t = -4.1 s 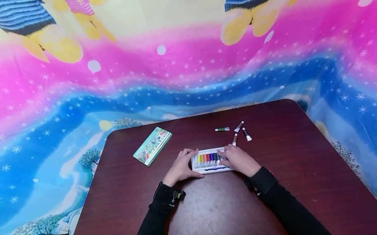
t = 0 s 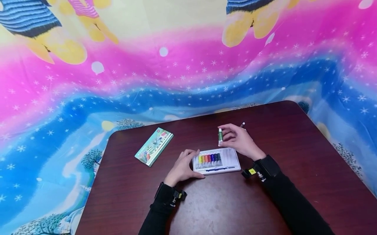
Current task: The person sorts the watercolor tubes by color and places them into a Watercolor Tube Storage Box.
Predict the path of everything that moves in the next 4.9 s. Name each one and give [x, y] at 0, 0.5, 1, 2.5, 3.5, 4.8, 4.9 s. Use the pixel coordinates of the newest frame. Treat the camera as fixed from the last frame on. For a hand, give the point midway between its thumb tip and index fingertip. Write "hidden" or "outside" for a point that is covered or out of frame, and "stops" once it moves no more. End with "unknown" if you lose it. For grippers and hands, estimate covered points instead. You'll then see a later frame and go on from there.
light green paint tube: [220, 136] [222, 155] stops
right hand: [220, 136] [222, 156] [222, 158] [223, 159] [238, 138] [236, 143] [236, 143]

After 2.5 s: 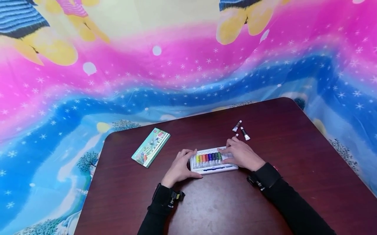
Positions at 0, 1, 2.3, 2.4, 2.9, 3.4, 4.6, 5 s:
light brown paint tube: [236, 136] [233, 140] [232, 141] [232, 141] [233, 138] [238, 128] [226, 141] [222, 154]
right hand: [220, 158] [234, 136] [233, 141] [233, 142] [235, 138] [238, 123] [225, 140] [220, 154]

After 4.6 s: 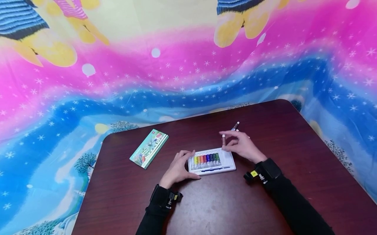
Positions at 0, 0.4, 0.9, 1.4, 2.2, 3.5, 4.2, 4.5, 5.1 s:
light brown paint tube: [224, 142] [220, 155] [221, 157] stops
right hand: [222, 141] [218, 155] [219, 158] stops

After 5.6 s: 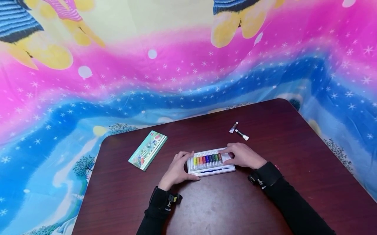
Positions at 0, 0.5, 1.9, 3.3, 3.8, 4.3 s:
dark brown paint tube: [234, 127] [233, 128] [223, 157] stops
right hand: [221, 159] [232, 128] [222, 159] stops

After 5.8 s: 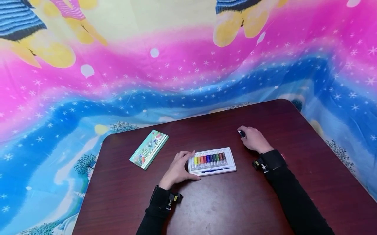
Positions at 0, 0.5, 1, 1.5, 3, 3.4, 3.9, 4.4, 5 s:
black paint tube: [242, 133] [235, 126] [232, 123] [232, 123] [229, 154] stops
right hand: [240, 133] [235, 126] [232, 123] [231, 123] [228, 154] [228, 155] stops

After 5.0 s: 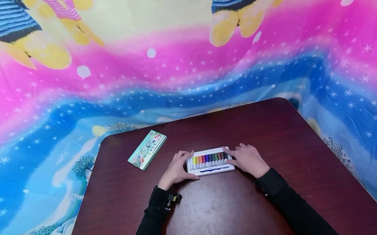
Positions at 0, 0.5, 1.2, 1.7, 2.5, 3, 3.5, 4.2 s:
light green paint tube: [216, 158] [216, 158] [215, 158] [218, 156] [218, 156] [219, 157] [219, 159] [220, 165]
light brown paint tube: [219, 157] [219, 157] [219, 157] [221, 155] [221, 156] [221, 156] [222, 160] [223, 167]
dark brown paint tube: [223, 157] [223, 157] [222, 157] [224, 155] [225, 155] [225, 156] [225, 160] [226, 169]
black paint tube: [226, 156] [226, 156] [225, 156] [227, 154] [228, 154] [228, 155] [229, 160] [228, 171]

